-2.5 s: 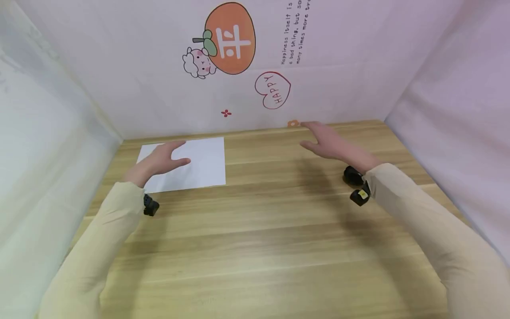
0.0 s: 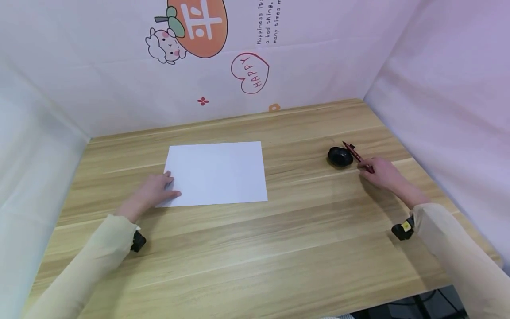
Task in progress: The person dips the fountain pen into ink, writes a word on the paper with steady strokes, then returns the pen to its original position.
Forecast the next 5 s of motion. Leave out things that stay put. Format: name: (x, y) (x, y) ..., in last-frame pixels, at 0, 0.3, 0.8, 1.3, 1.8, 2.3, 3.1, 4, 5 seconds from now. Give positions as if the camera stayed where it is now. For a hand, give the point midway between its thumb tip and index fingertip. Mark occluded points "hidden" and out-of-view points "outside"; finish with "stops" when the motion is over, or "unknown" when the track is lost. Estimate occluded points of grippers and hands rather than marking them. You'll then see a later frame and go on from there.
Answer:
white sheet of paper: (214, 173) (229, 175) (246, 179) (256, 183) stops
dark red fountain pen: (359, 158) (359, 158) (360, 157) (360, 157) (362, 161) (369, 155) (367, 142) (358, 141) (275, 138)
left hand: (181, 186) (197, 189) (217, 197) (227, 204) (221, 190) (218, 187) stops
right hand: (363, 169) (363, 169) (363, 168) (364, 167) (364, 162) (370, 155) (364, 143) (351, 147) (273, 141)

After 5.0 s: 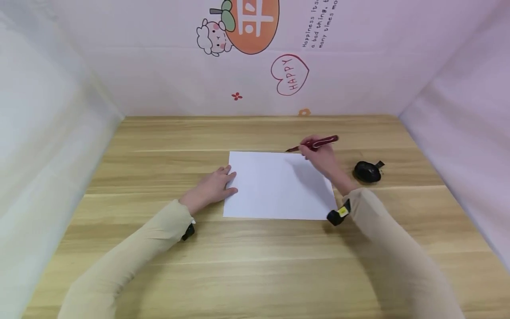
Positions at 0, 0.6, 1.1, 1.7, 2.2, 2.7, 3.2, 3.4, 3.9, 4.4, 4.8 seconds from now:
dark red fountain pen: (313, 144) (266, 149) (263, 152) (267, 152) (271, 152) (276, 151) (280, 153) (283, 152) (289, 153) (294, 153) (298, 153)
right hand: (305, 145) (261, 152) (257, 154) (261, 154) (265, 154) (270, 153) (274, 154) (276, 154) (282, 154) (287, 154) (291, 154)

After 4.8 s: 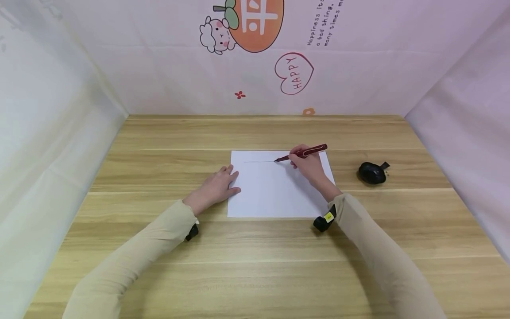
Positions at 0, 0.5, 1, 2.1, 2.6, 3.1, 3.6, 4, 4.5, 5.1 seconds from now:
dark red fountain pen: (301, 153) (306, 153) (313, 154) (323, 155) (326, 156) (333, 157) (336, 157) (341, 157) (344, 157) (350, 158)
right hand: (294, 154) (300, 154) (306, 155) (316, 155) (319, 155) (326, 156) (329, 155) (332, 156) (336, 157) (342, 156)

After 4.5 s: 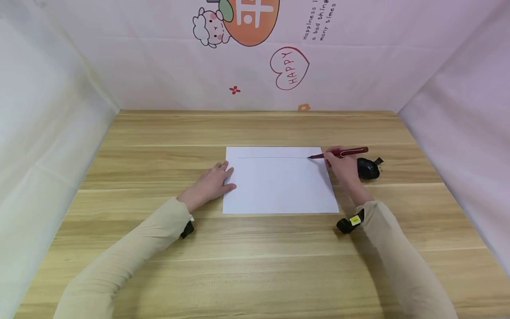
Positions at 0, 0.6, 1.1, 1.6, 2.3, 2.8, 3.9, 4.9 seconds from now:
dark red fountain pen: (339, 153) (345, 154) (351, 155) (327, 148) (294, 139) (296, 143) (298, 149) (299, 153)
right hand: (331, 153) (338, 153) (343, 153) unknown

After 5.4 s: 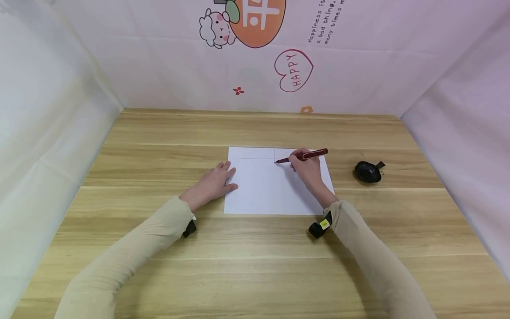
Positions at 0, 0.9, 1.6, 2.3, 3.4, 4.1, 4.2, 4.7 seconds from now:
dark red fountain pen: (302, 157) (301, 160) (301, 162) (300, 165) (299, 171) (298, 174) stops
right hand: (296, 157) (295, 160) (295, 162) (294, 165) (292, 171) (291, 174) stops

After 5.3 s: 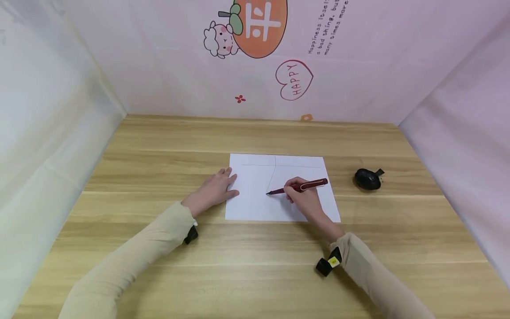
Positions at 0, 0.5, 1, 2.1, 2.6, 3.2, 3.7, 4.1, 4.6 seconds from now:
dark red fountain pen: (297, 187) (298, 190) (297, 191) (294, 198) (292, 201) (290, 206) (289, 207) (300, 187) (306, 151)
right hand: (289, 187) (290, 189) (288, 192) (285, 198) (284, 202) (282, 207) (281, 209) (290, 187) (298, 153)

